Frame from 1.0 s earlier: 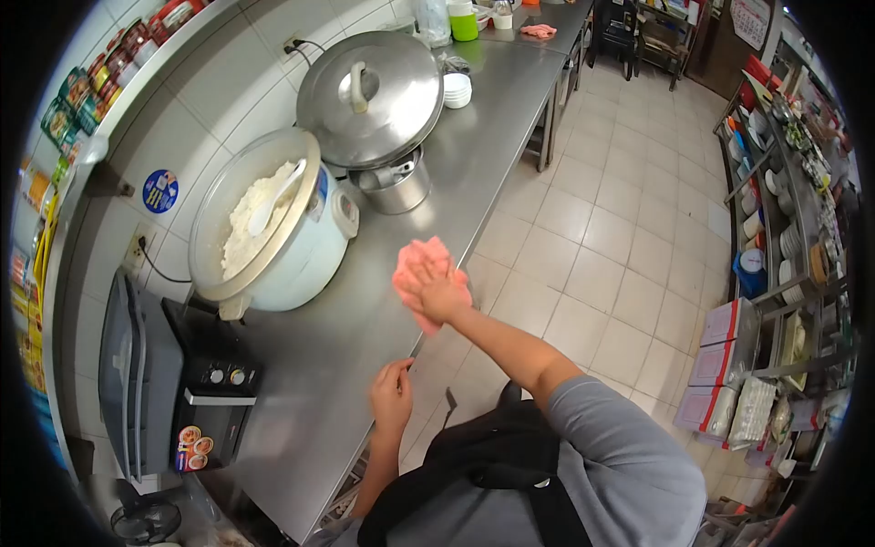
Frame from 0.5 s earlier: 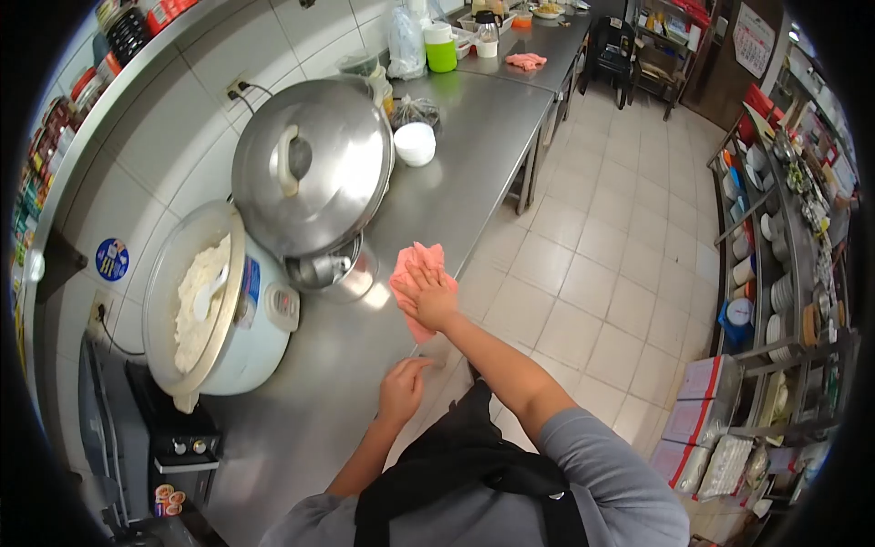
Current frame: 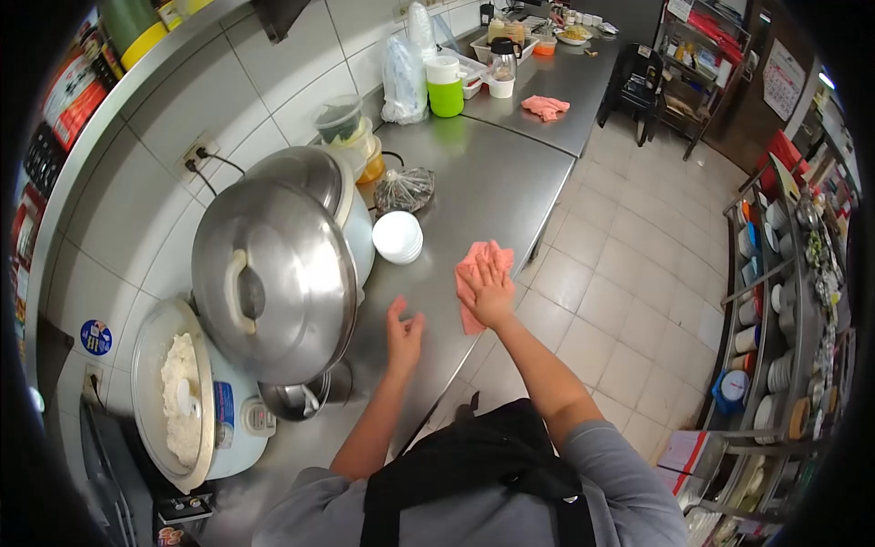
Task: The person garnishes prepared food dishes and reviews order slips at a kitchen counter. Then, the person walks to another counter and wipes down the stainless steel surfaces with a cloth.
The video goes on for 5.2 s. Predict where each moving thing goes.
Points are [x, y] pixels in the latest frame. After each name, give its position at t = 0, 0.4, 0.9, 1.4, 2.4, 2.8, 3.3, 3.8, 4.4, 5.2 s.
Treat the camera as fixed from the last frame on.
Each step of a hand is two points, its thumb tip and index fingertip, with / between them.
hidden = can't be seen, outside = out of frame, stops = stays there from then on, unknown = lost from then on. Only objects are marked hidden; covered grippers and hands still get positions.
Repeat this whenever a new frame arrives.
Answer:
pink cleaning cloth: [483, 283] [493, 199] [495, 144] [500, 131] [497, 129] [492, 130] [390, 127] [403, 160] [515, 158] [518, 135]
stack of round plastic food containers: [351, 141] [351, 141] [353, 138] [343, 152] [375, 107] stops
clear plastic bag of dark food: [405, 190] [405, 190] [405, 190] [405, 190] [405, 190] [405, 190] [405, 190] [413, 182] [423, 109] [367, 64]
black power cord: [396, 157] [396, 157] [396, 157] [396, 157] [396, 157] [378, 145] [352, 118] [378, 116] stops
left hand: [419, 317]/[404, 299] [443, 245]/[435, 238] [370, 154]/[368, 155] [358, 165]/[358, 176] [387, 123]/[387, 133] [402, 140]/[392, 145] [370, 128]/[358, 121] [404, 159]/[393, 149] [405, 82]/[405, 76] [416, 106]/[408, 99]
right hand: [461, 294]/[463, 269] [470, 207]/[464, 190] [479, 148]/[473, 135] [487, 137]/[481, 124] [486, 136]/[477, 124] [481, 133]/[470, 126] [385, 126]/[372, 123] [413, 171]/[404, 175] [524, 166]/[519, 169] [522, 119]/[508, 118]

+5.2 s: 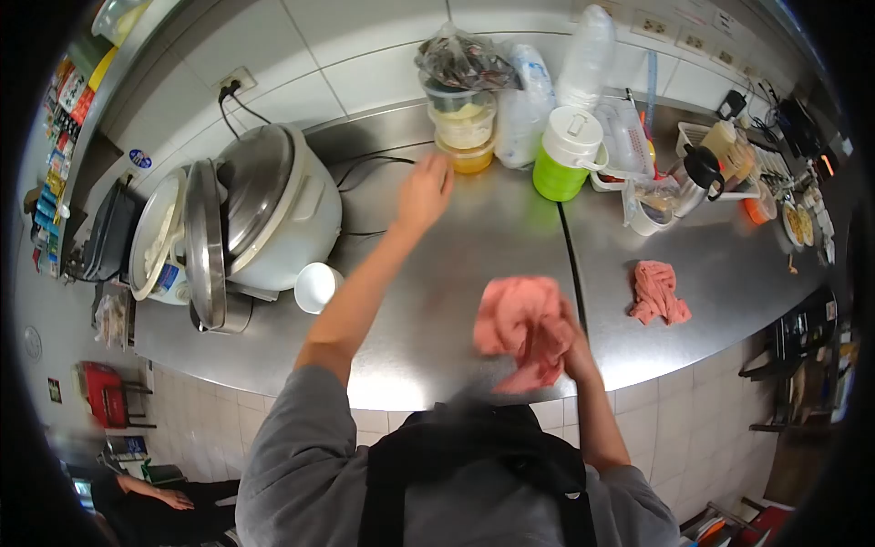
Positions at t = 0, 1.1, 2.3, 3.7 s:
pink cleaning cloth: [524, 328] [368, 232] [566, 298] [380, 342]
black power cord: [396, 160] [342, 236] [447, 208] [447, 208]
stack of small white bowls: [317, 287] [317, 287] [379, 227] [390, 164]
white rectangular dish of food: hidden [211, 378] [211, 378] [262, 360]
left hand: [448, 174]/[448, 156] [325, 290]/[317, 292] [383, 246]/[383, 235] [250, 376]/[261, 372]
right hand: [552, 317]/[554, 291] [367, 236]/[359, 233] [574, 322]/[570, 298] [377, 367]/[371, 343]

